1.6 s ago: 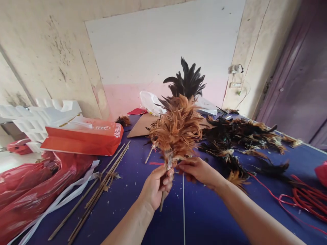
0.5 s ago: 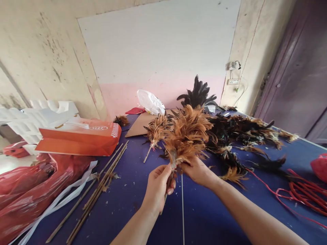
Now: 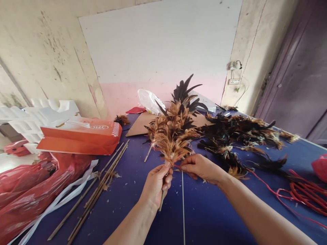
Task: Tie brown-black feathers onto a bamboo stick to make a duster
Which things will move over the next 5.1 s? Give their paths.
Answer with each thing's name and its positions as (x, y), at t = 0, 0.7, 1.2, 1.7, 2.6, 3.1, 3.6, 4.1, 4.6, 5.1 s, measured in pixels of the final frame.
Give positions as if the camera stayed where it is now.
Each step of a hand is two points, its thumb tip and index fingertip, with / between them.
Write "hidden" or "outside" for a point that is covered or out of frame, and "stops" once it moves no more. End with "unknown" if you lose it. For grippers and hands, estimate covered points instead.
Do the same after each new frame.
brown-black feather duster on bamboo stick: (175, 133) (172, 131) (171, 133) (173, 132) (167, 131) (167, 131) (171, 132) (169, 135) stops
small tuft of brown feathers: (237, 174) (229, 175) (217, 169) (177, 153) hidden hidden hidden hidden hidden hidden
left hand: (171, 162)/(170, 171) (169, 163)/(170, 167) (169, 164)/(171, 167) (173, 165)/(175, 166) (166, 162)/(167, 165) (168, 161)/(168, 165) (170, 162)/(170, 168) stops
right hand: (181, 168)/(181, 172) (225, 176)/(234, 187) (224, 178)/(230, 184) (180, 163)/(178, 164) (183, 160)/(182, 162) (179, 164)/(181, 167) (179, 168)/(175, 170) (181, 158)/(182, 164) (180, 171)/(173, 168) (179, 171)/(177, 167)

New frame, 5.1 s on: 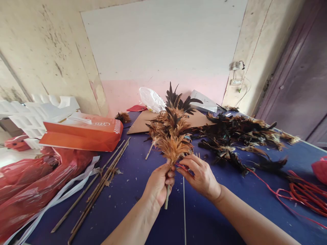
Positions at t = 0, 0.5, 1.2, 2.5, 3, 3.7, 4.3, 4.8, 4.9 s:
brown-black feather duster on bamboo stick: (174, 134) (172, 134) (176, 137) (177, 134) (176, 135) (187, 135) (213, 139) (191, 133) (186, 131)
short red binding string: (180, 167) (177, 164) hidden (177, 165) (177, 165) hidden hidden (175, 172) (174, 171)
left hand: (171, 161)/(171, 165) (170, 162)/(170, 164) (172, 164)/(172, 167) (174, 160)/(172, 168) (174, 161)/(172, 168) (178, 166)/(180, 173) (185, 173)/(187, 164) (173, 163)/(175, 175) (171, 161)/(173, 172)
right hand: (181, 169)/(179, 165) (182, 165)/(181, 161) (182, 178)/(176, 179) (182, 164)/(185, 168) (182, 161)/(183, 164) (181, 168)/(185, 170) (182, 168)/(184, 164) unknown

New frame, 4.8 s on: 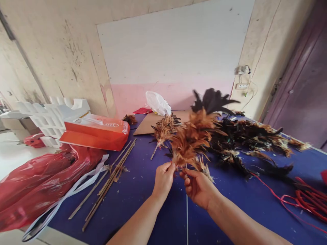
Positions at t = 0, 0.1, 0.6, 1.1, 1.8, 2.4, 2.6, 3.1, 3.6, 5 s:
brown-black feather duster on bamboo stick: (194, 135) (190, 134) (217, 132) (227, 146) (208, 149) (206, 155) (206, 156) (203, 154) (205, 151) (202, 154)
short red binding string: (178, 171) (177, 170) (181, 167) (184, 164) (180, 172) (181, 173) (177, 171) (179, 175) (183, 177) (183, 179)
left hand: (177, 163)/(178, 174) (175, 161)/(177, 172) (184, 164)/(185, 175) (188, 170)/(191, 174) (182, 172)/(184, 182) (181, 177)/(186, 176) (181, 176)/(183, 174) (185, 178)/(187, 179) (183, 179)/(183, 182) (184, 181)/(182, 179)

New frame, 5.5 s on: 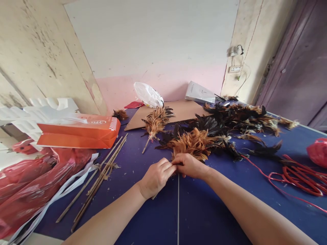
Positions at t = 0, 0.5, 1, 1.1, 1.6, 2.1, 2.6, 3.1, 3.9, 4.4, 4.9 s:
brown-black feather duster on bamboo stick: (193, 143) (193, 143) (192, 142) (192, 142) (193, 142) (193, 142) (194, 142) (194, 142) (194, 143) (195, 141) (187, 140)
left hand: (174, 172)/(177, 171) (174, 169)/(175, 168) (172, 167)/(172, 169) (172, 167)/(172, 169) (173, 167)/(172, 169) (171, 166)/(172, 168) (170, 165)/(172, 167) (172, 165)/(173, 168) (174, 159)/(174, 163) (177, 161)/(176, 165) (181, 166)/(181, 173)
right hand: (177, 168)/(171, 171) (179, 166)/(173, 171) (177, 166)/(172, 167) (177, 165)/(172, 165) (177, 167)/(173, 168) (177, 165)/(173, 165) (177, 167)/(174, 167) (177, 166)/(175, 167) (175, 169)/(175, 168) (176, 163)/(177, 165) (172, 162)/(174, 163)

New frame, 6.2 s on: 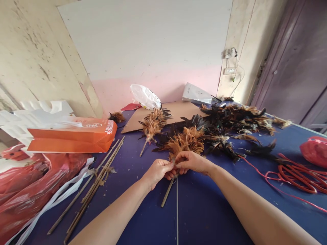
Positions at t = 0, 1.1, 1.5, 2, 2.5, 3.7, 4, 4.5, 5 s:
left hand: (177, 162)/(176, 172) (178, 167)/(178, 175) (177, 165)/(178, 169) (173, 168)/(178, 169) (174, 168)/(175, 169) (167, 166)/(167, 171) (171, 166)/(168, 170) (171, 165)/(171, 168) (171, 164)/(170, 169)
right hand: (176, 167)/(177, 164) (174, 163)/(174, 162) (179, 162)/(180, 164) (176, 163)/(174, 164) (179, 168)/(172, 168) (182, 166)/(181, 168) (178, 159)/(180, 162) (175, 166)/(177, 164) (178, 170)/(187, 176)

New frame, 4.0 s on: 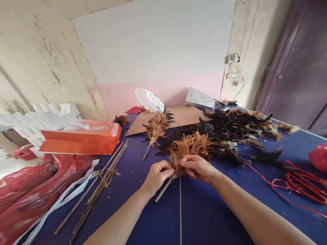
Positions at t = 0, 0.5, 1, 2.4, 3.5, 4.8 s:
short red binding string: (176, 169) (177, 171) (177, 174) (176, 172) (181, 171) (184, 174)
left hand: (175, 170)/(172, 174) (175, 169)/(175, 172) (174, 168)/(174, 173) (170, 165)/(167, 171) (179, 172)/(183, 173) (184, 174)/(181, 174)
right hand: (182, 163)/(184, 167) (179, 170)/(180, 169) (181, 174)/(191, 180) (183, 161)/(189, 172) (183, 165)/(182, 161) (189, 172)/(189, 173)

